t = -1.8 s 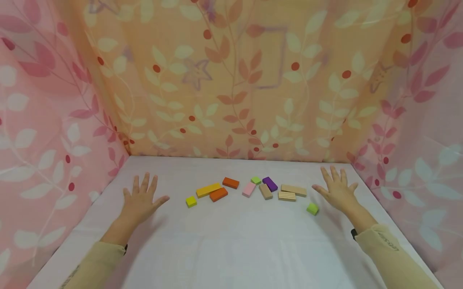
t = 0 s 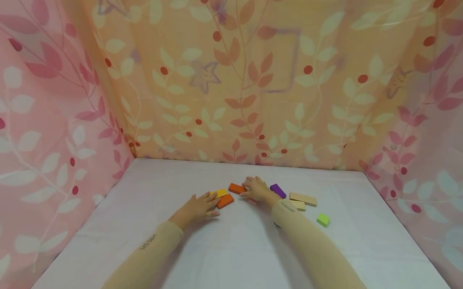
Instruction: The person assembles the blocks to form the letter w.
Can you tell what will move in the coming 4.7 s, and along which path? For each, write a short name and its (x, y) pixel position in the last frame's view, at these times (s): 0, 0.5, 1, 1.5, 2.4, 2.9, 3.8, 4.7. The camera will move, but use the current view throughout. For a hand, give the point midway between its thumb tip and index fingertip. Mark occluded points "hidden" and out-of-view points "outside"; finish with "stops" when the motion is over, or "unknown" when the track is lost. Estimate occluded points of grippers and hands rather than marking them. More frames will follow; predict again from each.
orange rectangular block: (237, 189) (238, 185) (243, 198) (241, 197) (240, 195) stops
long yellow block: (221, 193) (221, 193) (221, 193) (221, 193) (221, 193) (217, 196) (229, 219) (252, 225)
left hand: (218, 208) (218, 208) (218, 208) (217, 205) (212, 205) (208, 203) (216, 217) (251, 237)

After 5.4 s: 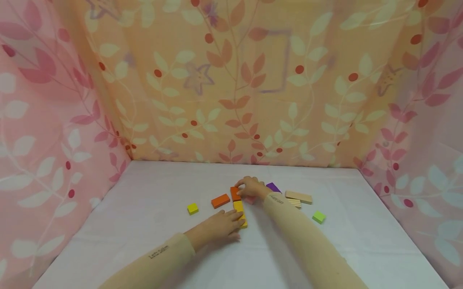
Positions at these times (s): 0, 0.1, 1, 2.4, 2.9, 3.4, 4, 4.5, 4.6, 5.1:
small yellow square block: (192, 209) (192, 209) (192, 209) (194, 208) (193, 207) (210, 217) (252, 234) stops
left hand: (242, 232) (242, 232) (242, 232) (192, 212) (188, 214) (208, 222) (250, 239) (244, 229) (239, 223) (242, 213)

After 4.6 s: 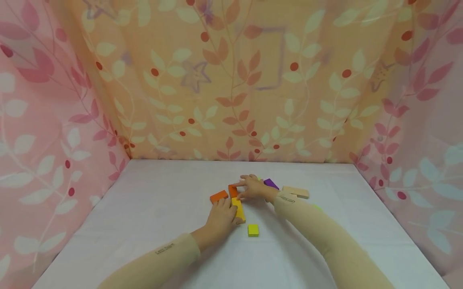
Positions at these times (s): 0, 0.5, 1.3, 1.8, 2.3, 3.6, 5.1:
small yellow square block: (253, 230) (253, 230) (254, 222) (250, 220) (251, 225) stops
orange rectangular block: (218, 196) (218, 196) (218, 196) (218, 196) (218, 196) (218, 196) (259, 208)
left hand: (237, 218) (240, 208) (239, 209) (239, 210) (239, 210) (229, 224) (242, 209)
right hand: (235, 192) (254, 223) (254, 226) (251, 223) (251, 230) (227, 193) (259, 203)

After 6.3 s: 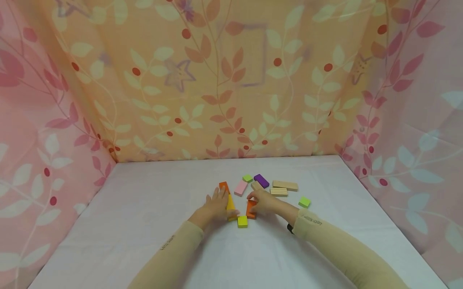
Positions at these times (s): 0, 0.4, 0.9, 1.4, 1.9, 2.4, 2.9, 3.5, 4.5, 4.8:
pink rectangular block: (241, 188) (241, 188) (241, 188) (241, 188) (241, 188) (241, 188) (241, 188) (241, 188) (250, 188) (252, 191)
purple rectangular block: (261, 181) (261, 181) (261, 181) (261, 181) (261, 181) (261, 181) (261, 181) (264, 176) (266, 170) (266, 170)
short plain wooden block: (257, 186) (257, 186) (257, 186) (257, 186) (257, 186) (257, 186) (257, 186) (255, 181) (256, 174) (256, 172)
right hand: (247, 208) (241, 224) (242, 220) (248, 212) (248, 213) (249, 213) (250, 207) (247, 190) (250, 184) (250, 190)

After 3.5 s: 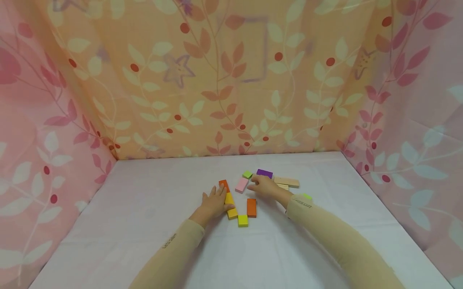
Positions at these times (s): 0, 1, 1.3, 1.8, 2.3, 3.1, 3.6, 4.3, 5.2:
pink rectangular block: (242, 185) (251, 185) (253, 188) stops
small green square block: (247, 174) (247, 174) (247, 174) (247, 174) (247, 174) (247, 172) (254, 173) (258, 181) (258, 181)
short plain wooden block: (255, 178) (258, 172) stops
right hand: (248, 187) (251, 182) (251, 187) (249, 189) (249, 190) (248, 174) (254, 175) (259, 182) (259, 183)

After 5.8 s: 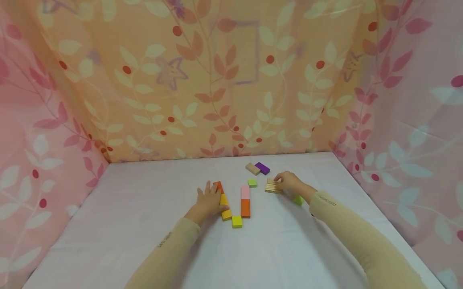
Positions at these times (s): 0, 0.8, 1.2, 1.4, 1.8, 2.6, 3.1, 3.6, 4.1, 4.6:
striped wooden block: (273, 188) (270, 193) (267, 196) (264, 194) stops
left hand: (223, 200) (247, 204) stops
right hand: (275, 186) (270, 192) (265, 198) (263, 196) (262, 195) (273, 184) (277, 180) (263, 171) (261, 170) (269, 168)

